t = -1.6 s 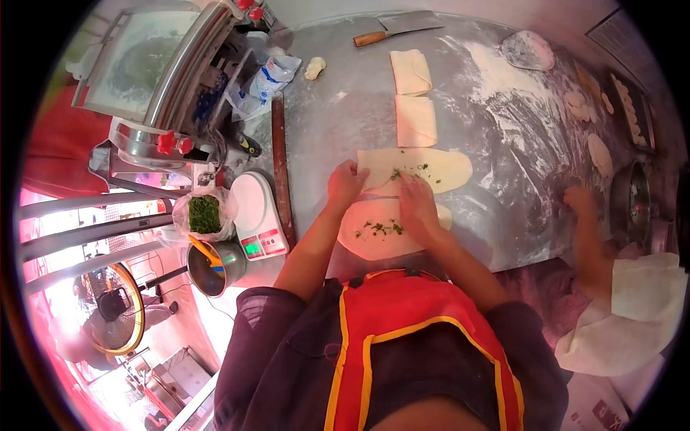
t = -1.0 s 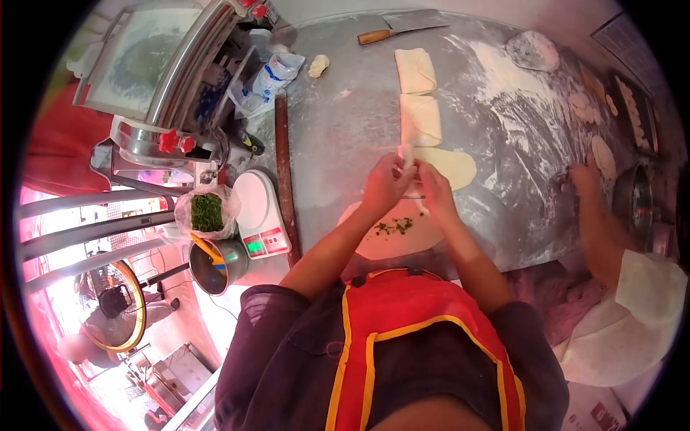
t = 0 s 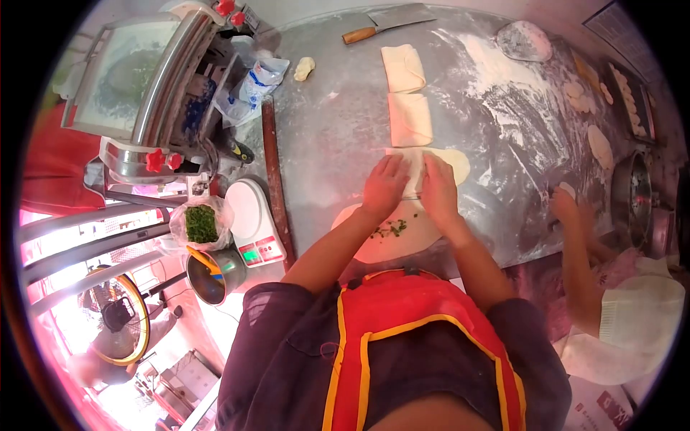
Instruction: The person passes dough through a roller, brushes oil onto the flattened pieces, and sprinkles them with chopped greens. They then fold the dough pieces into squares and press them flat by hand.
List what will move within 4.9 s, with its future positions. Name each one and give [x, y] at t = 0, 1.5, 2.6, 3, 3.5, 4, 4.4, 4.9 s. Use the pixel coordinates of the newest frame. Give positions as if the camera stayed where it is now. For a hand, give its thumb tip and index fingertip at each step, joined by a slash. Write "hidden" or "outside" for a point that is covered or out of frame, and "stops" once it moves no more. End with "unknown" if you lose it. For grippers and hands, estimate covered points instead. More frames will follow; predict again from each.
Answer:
dough piece with chopped greens: [418, 171] [449, 170] stops
dough piece with chopped greens: [388, 231] [383, 231] [404, 229] [405, 229] [419, 227] stops
left hand: [405, 177]/[409, 162] [332, 227]/[326, 221] [377, 242]/[379, 221] [374, 236]/[372, 232] [411, 236]/[409, 213] [418, 233]/[416, 207] [407, 242]/[421, 226] [410, 240]/[418, 218]
right hand: [423, 175]/[426, 153] [432, 212]/[433, 189] [384, 264]/[385, 236] [382, 247]/[384, 227] [433, 233]/[438, 213] [417, 239]/[426, 212] [427, 223]/[447, 195] [448, 224]/[455, 215]

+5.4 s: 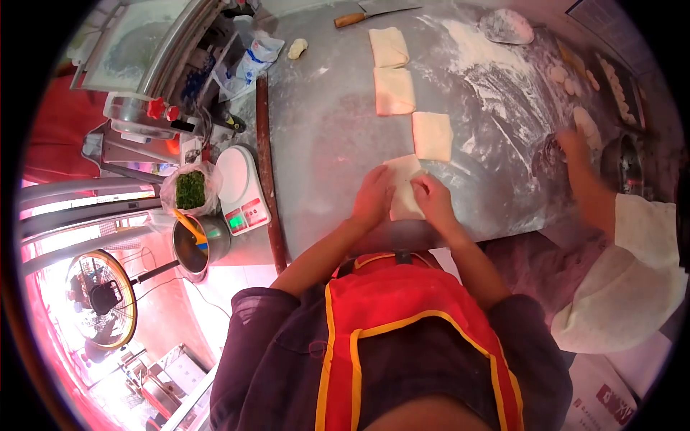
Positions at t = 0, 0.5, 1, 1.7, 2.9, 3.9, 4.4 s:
dough piece with chopped greens: [432, 136] [431, 136] [473, 157] [457, 127] [456, 143] [452, 123] [464, 131]
left hand: [392, 189]/[393, 171] [418, 133]/[412, 132] [469, 148]/[462, 135] [460, 127]/[459, 101] [448, 150]/[454, 131] [425, 111]/[426, 113] [461, 114]/[459, 109]
right hand: [418, 186]/[416, 179] [440, 131]/[449, 129] [485, 153]/[490, 153] [458, 116]/[465, 102] [459, 146]/[462, 128] [463, 120]/[467, 128] [476, 121]/[478, 115]

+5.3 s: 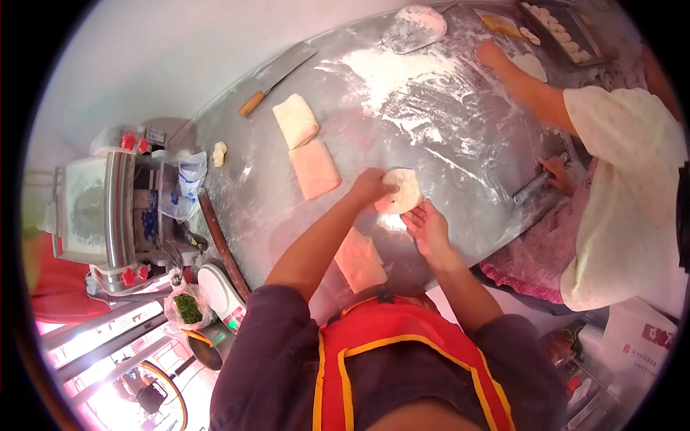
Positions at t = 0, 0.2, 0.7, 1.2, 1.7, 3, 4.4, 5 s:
folded dough piece: [315, 169] [315, 169] [315, 169] [315, 169] [315, 169] [315, 169] [362, 178] [365, 177]
dough piece with chopped greens: [398, 191] [397, 155] [375, 147] [377, 150] [377, 154] [333, 103] stops
left hand: [392, 186]/[386, 179] [389, 170]/[390, 153] [393, 143]/[388, 122] [396, 146]/[383, 120] [357, 161]/[348, 147] [293, 161]/[279, 161] [362, 176]/[356, 151] [351, 190]/[346, 170]
right hand: [427, 198]/[413, 198] [429, 167]/[411, 168] [418, 140]/[398, 151] [399, 111]/[390, 132] [388, 153]/[394, 145] [334, 145]/[345, 133] [357, 171]/[363, 146] [372, 191]/[376, 166]

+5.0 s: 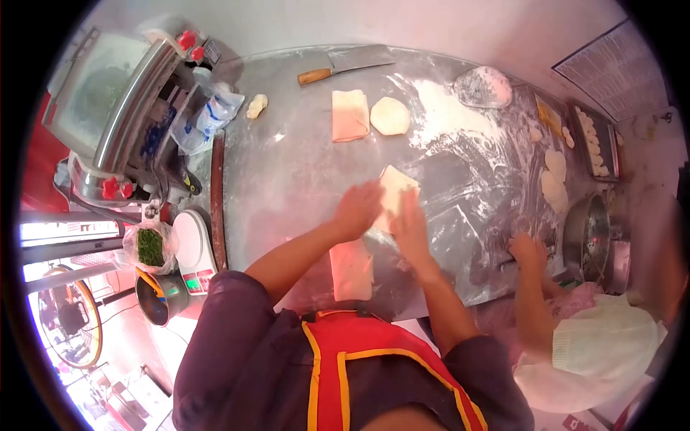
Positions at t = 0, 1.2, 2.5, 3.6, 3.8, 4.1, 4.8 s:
folded dough piece: [394, 198] [378, 214] [395, 222] [382, 203] [382, 200] [385, 197] [381, 218]
left hand: [376, 204]/[379, 183] [364, 227]/[362, 209] [386, 233]/[394, 213] [397, 207]/[403, 184] [398, 204]/[402, 180] [402, 206]/[404, 178] [365, 215]/[360, 201]
right hand: [396, 214]/[408, 193] [369, 200]/[368, 188] [390, 237]/[403, 217] [413, 206]/[390, 207] [414, 200]/[391, 205] [426, 181]/[408, 189] [398, 223]/[410, 211]

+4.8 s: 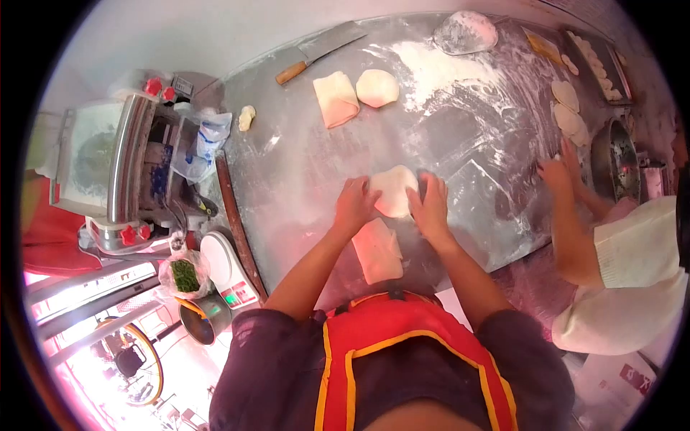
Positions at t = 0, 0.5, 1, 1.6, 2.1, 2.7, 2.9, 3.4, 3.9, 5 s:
folded dough piece: [394, 192] [397, 193] [318, 160] stops
dough piece with chopped greens: [377, 250] [377, 250] [377, 250] [417, 229] [403, 178] [402, 191] [402, 187] [394, 209] [415, 193] [414, 198]
left hand: [376, 193]/[367, 180] [386, 183]/[378, 175] [334, 242]/[331, 238] [413, 225]/[402, 209] [404, 180]/[405, 153] [397, 175]/[399, 160] [395, 197]/[398, 174] [387, 229]/[386, 231] [394, 182]/[388, 177] [403, 187]/[400, 176]
right hand: [411, 193]/[421, 177] [409, 181]/[418, 170] [400, 244]/[403, 235] [432, 231]/[436, 223] [398, 178]/[412, 153] [412, 178]/[414, 164] [404, 195]/[405, 179] [376, 198]/[371, 189] [445, 191]/[453, 190] [444, 211]/[434, 212]

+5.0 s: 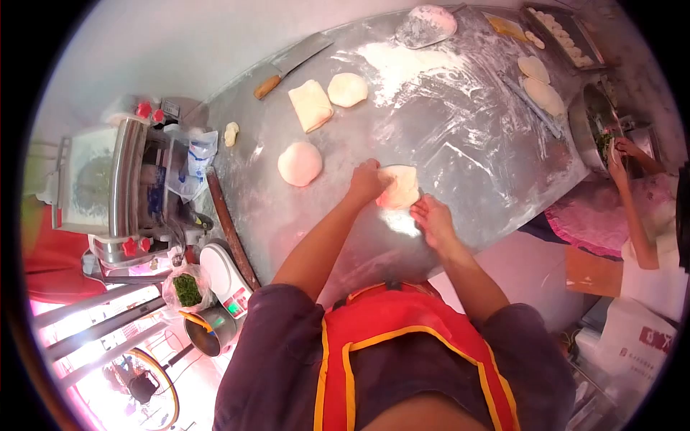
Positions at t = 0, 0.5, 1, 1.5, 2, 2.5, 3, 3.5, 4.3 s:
folded dough piece: [310, 106] [310, 106] [310, 106] [310, 106] [310, 106] [310, 106] [311, 105] [349, 98] [400, 186]
dough piece with chopped greens: [396, 186] [383, 176] [379, 173] [378, 173] [382, 193] [387, 196] [341, 162] stops
left hand: [383, 177]/[378, 168] [386, 184]/[382, 160] [397, 179]/[390, 152] [397, 180]/[391, 153] [371, 195]/[363, 181] [375, 199]/[367, 191] [314, 103]/[298, 110] [357, 98]/[345, 88] [398, 184]/[390, 159]
right hand: [426, 194]/[416, 197] [436, 178]/[421, 182] [417, 160]/[398, 174] [394, 142]/[394, 154] [384, 181]/[392, 164] [398, 190]/[409, 176] [389, 158]/[396, 142] [420, 150]/[423, 141] [401, 179]/[405, 155]

